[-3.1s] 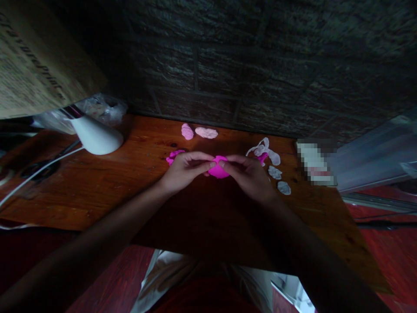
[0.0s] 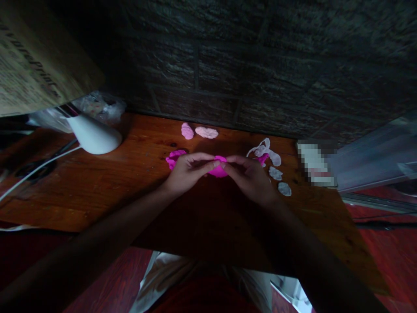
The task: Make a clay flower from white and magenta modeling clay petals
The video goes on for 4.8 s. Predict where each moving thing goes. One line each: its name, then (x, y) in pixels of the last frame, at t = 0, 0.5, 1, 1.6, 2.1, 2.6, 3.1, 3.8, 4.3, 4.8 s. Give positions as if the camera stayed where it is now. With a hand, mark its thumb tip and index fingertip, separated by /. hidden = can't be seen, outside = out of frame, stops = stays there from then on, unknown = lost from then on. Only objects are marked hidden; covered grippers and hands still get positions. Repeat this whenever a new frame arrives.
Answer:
large magenta clay petal: (218, 167) (247, 162) (284, 144) (279, 140) (255, 163) (253, 168) (250, 170) stops
left hand: (222, 165)/(221, 162) (243, 162)/(241, 156) (266, 142)/(265, 133) (272, 145)/(274, 139) (254, 162)/(255, 160) (251, 165)/(252, 159) (252, 164)/(252, 160) (255, 170)/(253, 166) (253, 167)/(251, 171) (255, 169)/(251, 173)
right hand: (220, 165)/(215, 165) (252, 163)/(246, 161) (292, 146)/(283, 144) (285, 145)/(281, 139) (262, 163)/(256, 158) (260, 164)/(254, 161) (255, 169)/(253, 160) (254, 169)/(248, 167) (257, 167)/(249, 163) (254, 170)/(247, 168)

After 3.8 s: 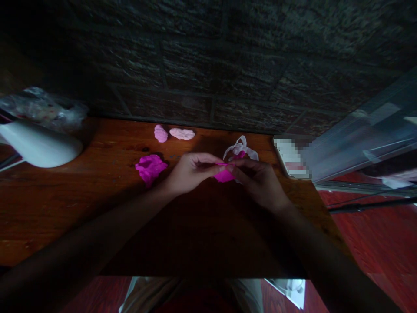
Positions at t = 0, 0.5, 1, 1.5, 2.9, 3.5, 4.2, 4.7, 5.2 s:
large magenta clay petal: (224, 173) (225, 173) (224, 173) (224, 173) (248, 148) (246, 148) (250, 142) (227, 167) (224, 175)
left hand: (227, 169)/(226, 166) (225, 166)/(225, 171) (227, 169)/(225, 173) (225, 171)/(221, 177) (223, 160)/(225, 156) (239, 145)/(242, 140) (238, 143)/(240, 135) (224, 168)/(227, 165) (221, 171)/(224, 167)
right hand: (227, 169)/(221, 167) (228, 167)/(222, 163) (226, 170)/(221, 168) (227, 170)/(221, 168) (251, 150)/(246, 151) (252, 147)/(250, 146) (256, 145)/(254, 143) (232, 166)/(226, 162) (228, 171)/(225, 168)

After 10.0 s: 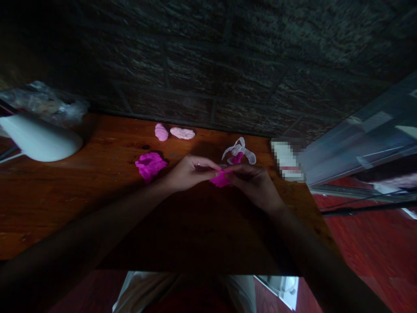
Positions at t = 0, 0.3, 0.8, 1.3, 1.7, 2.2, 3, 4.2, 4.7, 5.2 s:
right hand: (224, 178)/(220, 172) (224, 180)/(222, 174) (224, 178)/(220, 173) (225, 175)/(221, 170) (224, 176)/(222, 170) (226, 174)/(219, 169) (228, 169)/(223, 171) (226, 173)/(221, 169) stops

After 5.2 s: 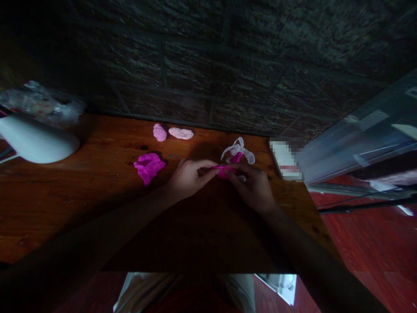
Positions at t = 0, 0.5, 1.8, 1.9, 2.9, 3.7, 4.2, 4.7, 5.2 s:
large magenta clay petal: (224, 171) (221, 174) (222, 171) (223, 170) (256, 147) (256, 144) (243, 152) (242, 155) (242, 156)
left hand: (220, 170)/(223, 170) (220, 171)/(223, 174) (221, 169)/(223, 172) (222, 170)/(225, 168) (231, 149)/(230, 145) (237, 160)/(238, 155) (237, 161)/(238, 156) stops
right hand: (226, 171)/(220, 168) (226, 170)/(219, 168) (225, 173)/(218, 169) (226, 172)/(218, 168) (262, 148)/(259, 146) (261, 148)/(257, 146) (249, 153)/(246, 149) (245, 158)/(241, 152) (244, 160)/(240, 154)

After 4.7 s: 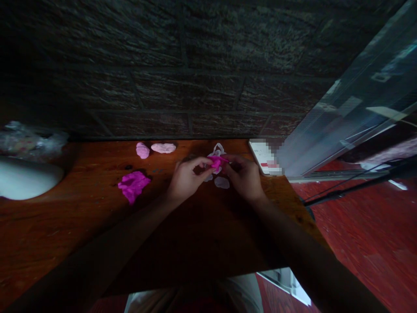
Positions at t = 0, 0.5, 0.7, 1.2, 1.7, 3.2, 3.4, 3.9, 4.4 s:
large magenta clay petal: (219, 162) (219, 162) (219, 161) (219, 162) (219, 162) (212, 155) (212, 161) (216, 166) (221, 163)
left hand: (214, 169)/(214, 165) (214, 168)/(214, 164) (213, 167)/(212, 164) (213, 166)/(213, 163) (213, 167)/(213, 164) (209, 163)/(206, 154) (209, 164)/(205, 151) (212, 169)/(210, 158) (213, 167)/(212, 157)

